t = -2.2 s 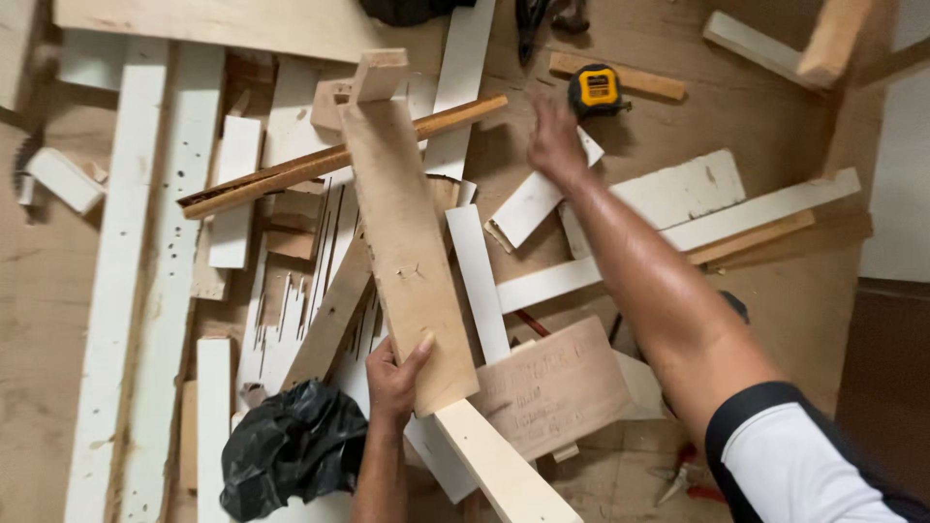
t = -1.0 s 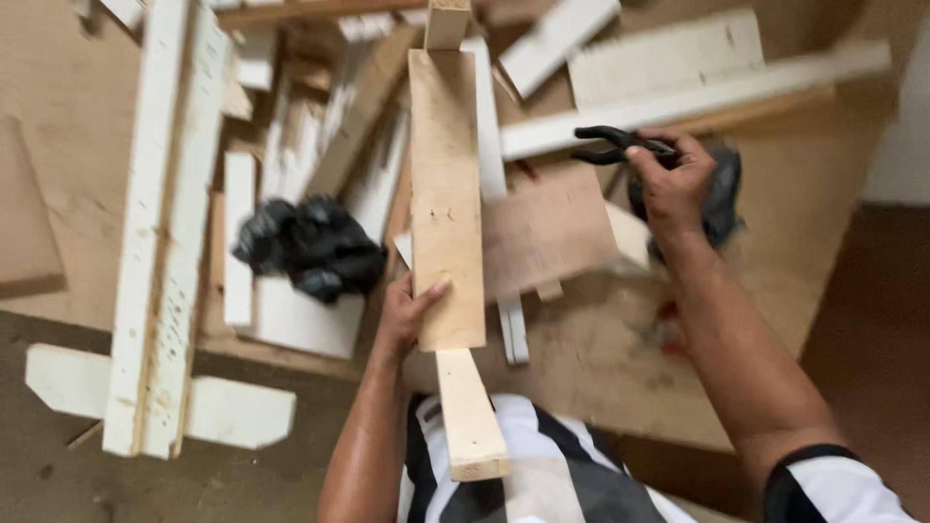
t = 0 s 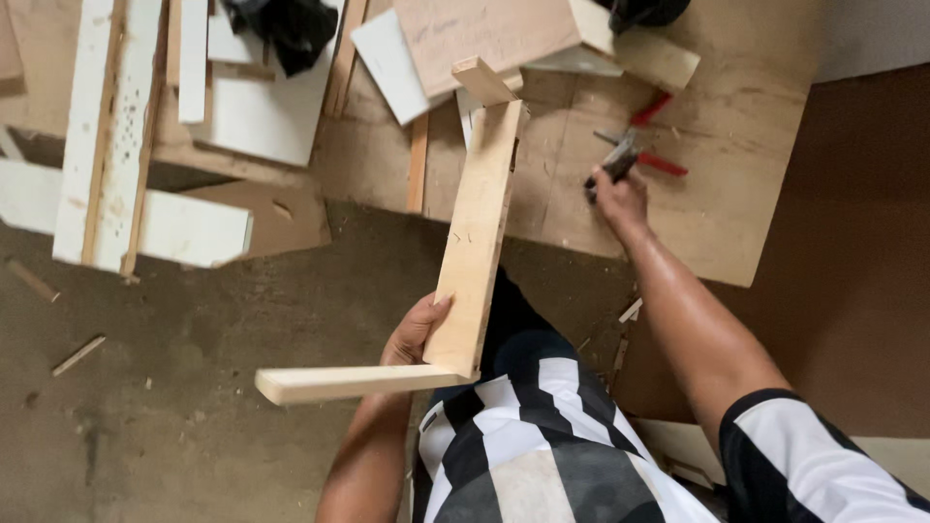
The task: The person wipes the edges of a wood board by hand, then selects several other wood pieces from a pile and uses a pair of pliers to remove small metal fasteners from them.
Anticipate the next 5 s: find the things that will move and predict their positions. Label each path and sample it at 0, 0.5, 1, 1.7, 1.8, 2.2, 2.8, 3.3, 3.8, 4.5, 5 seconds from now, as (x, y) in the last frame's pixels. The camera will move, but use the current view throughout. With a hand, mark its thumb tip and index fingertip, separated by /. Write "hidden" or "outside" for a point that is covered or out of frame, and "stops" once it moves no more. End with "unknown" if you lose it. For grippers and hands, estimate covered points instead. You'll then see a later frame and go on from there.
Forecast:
light wooden board: (474, 240) (515, 262) (530, 274) (574, 306) (566, 289) (560, 287) (557, 276) (567, 272) (579, 275) (579, 277) (583, 271)
black pliers: (612, 167) (634, 210) (599, 243) (624, 270) (610, 309) (628, 268) (670, 213) (634, 282) (605, 295) (619, 274) (606, 285)
short wood block with holes: (482, 81) (559, 127) (597, 138) (680, 179) (670, 157) (658, 149) (587, 145) stops
narrow pale wood slat: (360, 382) (437, 398) (470, 445) (513, 478) (502, 472) (507, 464) (559, 432) (528, 422) (557, 423) (580, 403) (582, 400)
left hand: (449, 297)/(472, 295) (492, 317)/(497, 306) (505, 312)/(490, 321) (538, 336)/(513, 344) (538, 335)/(516, 342) (530, 328)/(510, 337) (543, 320)/(520, 318) (540, 316)/(528, 333) (552, 315)/(537, 335) (554, 308)/(538, 330) (559, 307)/(542, 329)
right hand: (597, 172)/(599, 179) (613, 233)/(623, 220) (615, 258)/(613, 232) (641, 275)/(644, 257) (632, 291)/(628, 273) (650, 268)/(646, 248) (661, 236)/(664, 230) (629, 306)/(630, 295) (608, 319)/(609, 312) (604, 302)/(612, 275) (623, 312)/(618, 283)

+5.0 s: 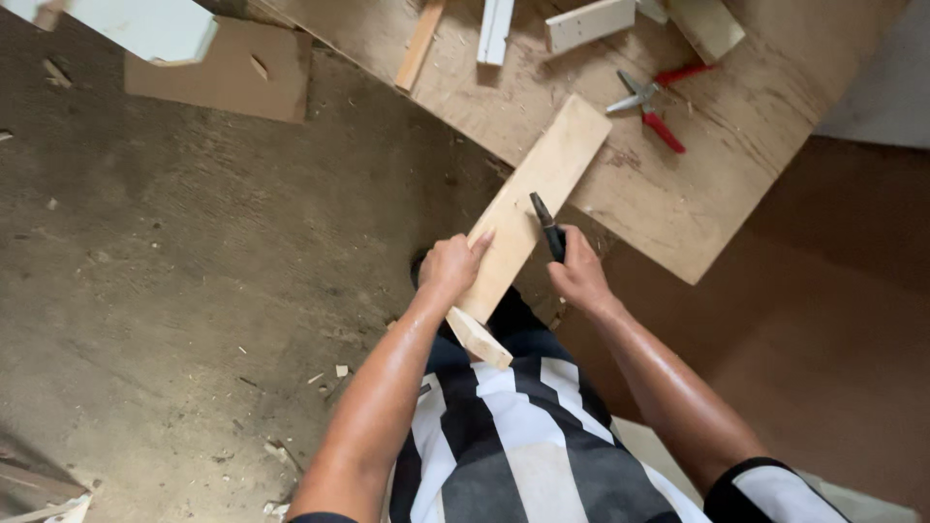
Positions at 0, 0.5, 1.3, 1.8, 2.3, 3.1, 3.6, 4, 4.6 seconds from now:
narrow pale wood slat: (480, 337) (492, 357) (496, 361) (500, 361) (502, 358) (477, 328) (461, 355) (466, 354) (464, 345)
right hand: (554, 263)/(560, 231) (590, 265)/(582, 214) (591, 252)/(561, 210) (582, 240)/(559, 216) (561, 258)/(558, 235) (567, 260)/(574, 229) (540, 273)/(559, 246) (534, 260)/(555, 232) (549, 263)/(564, 230)

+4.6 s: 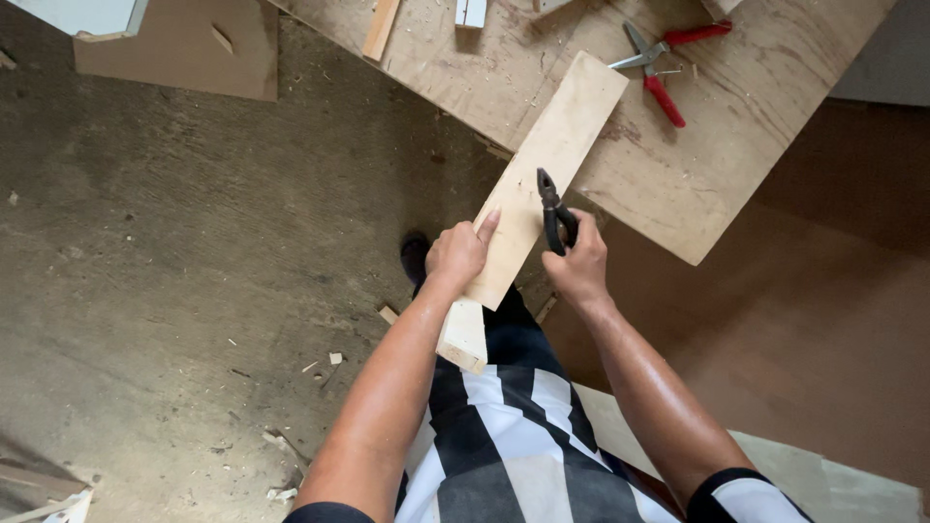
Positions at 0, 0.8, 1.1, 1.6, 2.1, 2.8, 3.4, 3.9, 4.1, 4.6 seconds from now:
light wooden board: (542, 179) (546, 181) (546, 189) (544, 191) (534, 186) (529, 186) (526, 188) stops
narrow pale wood slat: (464, 334) (464, 334) (460, 337) (462, 339) (472, 347) (496, 356) (504, 348) (508, 348) (511, 345) (502, 321)
left hand: (497, 213)/(475, 242) (501, 219)/(476, 247) (501, 220)/(477, 247) (500, 218)/(475, 245) (491, 217)/(461, 240) (493, 218)/(458, 233) (496, 216)/(461, 231) (499, 217)/(465, 235) stops
right hand: (553, 249)/(571, 215) (562, 250)/(576, 227) (561, 248)/(578, 228) (561, 252)/(575, 231) (574, 228)/(576, 203) (565, 217)/(579, 208) (546, 206)/(573, 196) (565, 207)/(580, 192) (571, 203)/(573, 195) (573, 226)/(578, 198)

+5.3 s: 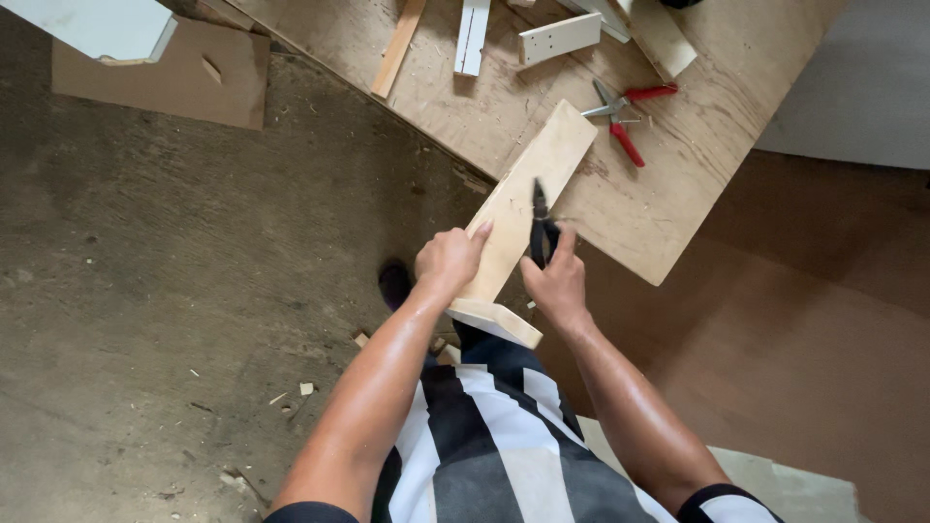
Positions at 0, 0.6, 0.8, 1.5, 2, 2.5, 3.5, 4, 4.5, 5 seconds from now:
light wooden board: (522, 208) (521, 191) (522, 166) (511, 219) (520, 200) (527, 201) (527, 205) (525, 206) (520, 208) (516, 212)
black pliers: (541, 222) (550, 236) (554, 217) (572, 180) (581, 183) (565, 241) (549, 239) (553, 239) stops
narrow pale wood slat: (496, 323) (487, 366) (505, 378) (685, 326) (724, 191) (731, 200) (732, 210) (727, 212) (718, 225) (711, 238)
left hand: (489, 223)/(464, 252) (476, 235)/(464, 247) (481, 237)/(474, 241) (440, 173)/(427, 171) (452, 179)/(426, 191) (459, 180)/(428, 192) (455, 181)/(427, 191) (454, 179)/(422, 189) stops
right hand: (529, 257)/(552, 231) (517, 251)/(534, 249) (518, 233)/(536, 229) (571, 217)/(593, 187) (570, 221)/(590, 210) (561, 259)/(582, 245) (553, 272)/(575, 249) (566, 267)/(578, 245) (560, 269)/(575, 248) (548, 271)/(571, 256)

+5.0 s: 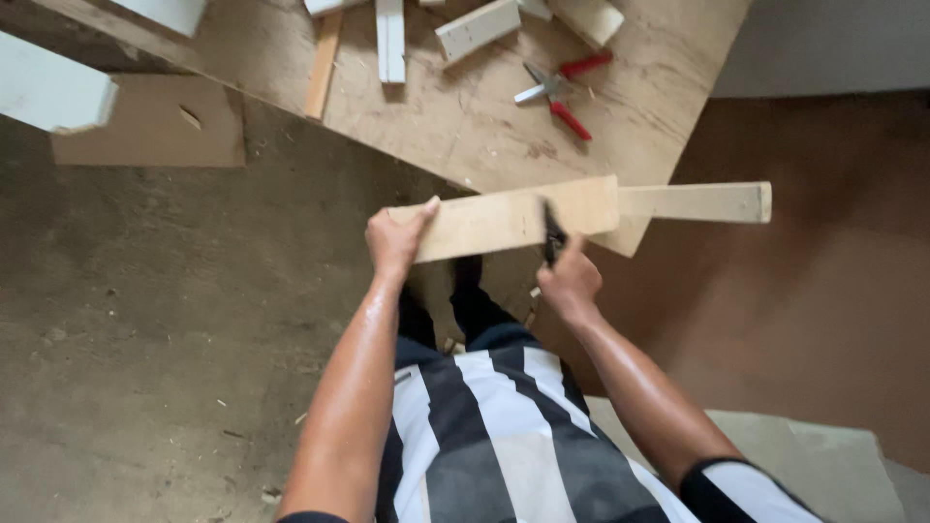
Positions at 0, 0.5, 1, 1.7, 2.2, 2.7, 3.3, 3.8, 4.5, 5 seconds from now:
light wooden board: (504, 219) (505, 217) (506, 210) (529, 179) (520, 188) (449, 187) (413, 209) (398, 211) (407, 210) (406, 210)
black pliers: (552, 232) (534, 233) (536, 221) (639, 149) (615, 131) (548, 172) (503, 238) (540, 125) (501, 197) (502, 171)
narrow pale wood slat: (695, 202) (694, 207) (699, 193) (628, 180) (651, 170) (673, 77) (613, 69) (582, 57) (547, 58) (522, 59)
left hand: (434, 205)/(409, 217) (435, 201)/(411, 214) (434, 195)/(410, 209) (485, 233)/(456, 227) (479, 245)/(470, 222) (370, 227)/(371, 223) (328, 259)/(333, 257) (322, 271)/(333, 272) (328, 269)/(335, 268) (331, 268)/(333, 261)
right hand: (550, 269)/(570, 250) (549, 271)/(566, 249) (546, 263)/(564, 241) (607, 149)/(589, 161) (581, 152)/(592, 157) (560, 183)/(571, 156) (521, 222)/(516, 200) (552, 177)/(551, 152) (531, 197)/(527, 180) (540, 157)/(544, 145)

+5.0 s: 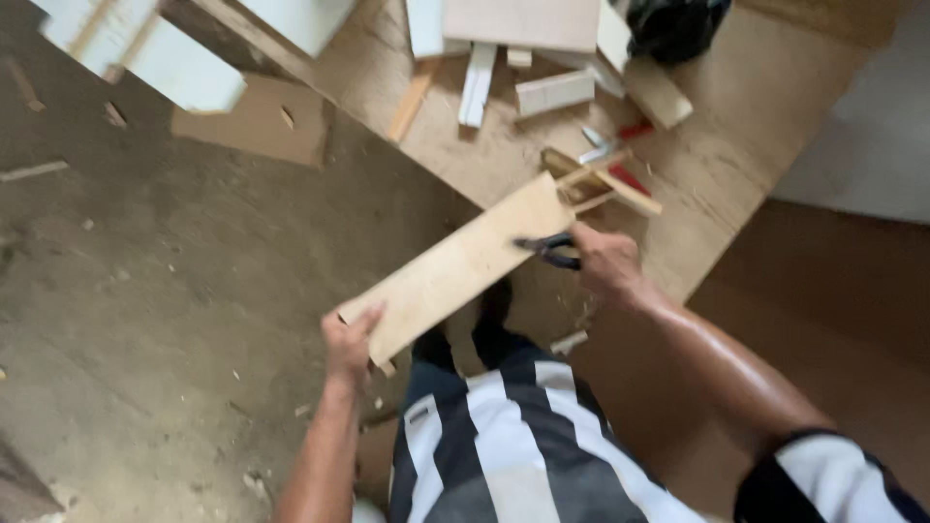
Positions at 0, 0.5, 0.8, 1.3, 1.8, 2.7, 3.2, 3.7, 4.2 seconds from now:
light wooden board: (458, 267) (468, 275) (463, 272) (459, 242) (442, 225) (430, 211) (411, 224) (376, 188) (354, 194)
black pliers: (549, 250) (561, 236) (571, 217) (586, 177) (569, 125) (612, 96) (595, 98) (571, 120) (545, 104)
left hand: (378, 305)/(380, 299) (388, 299)/(389, 298) (385, 300)/(386, 304) (374, 292)/(376, 289) (371, 276)/(374, 278) (356, 264)/(356, 264) (330, 257)/(332, 253) (276, 223)/(286, 223) (249, 247)/(259, 241)
right hand: (588, 246)/(593, 235) (576, 247)/(587, 229) (581, 233)/(591, 211) (602, 202)/(606, 192) (590, 182)/(605, 167) (618, 131)/(634, 118) (589, 137)/(603, 116) (583, 166)/(598, 153) (536, 122)/(571, 81)

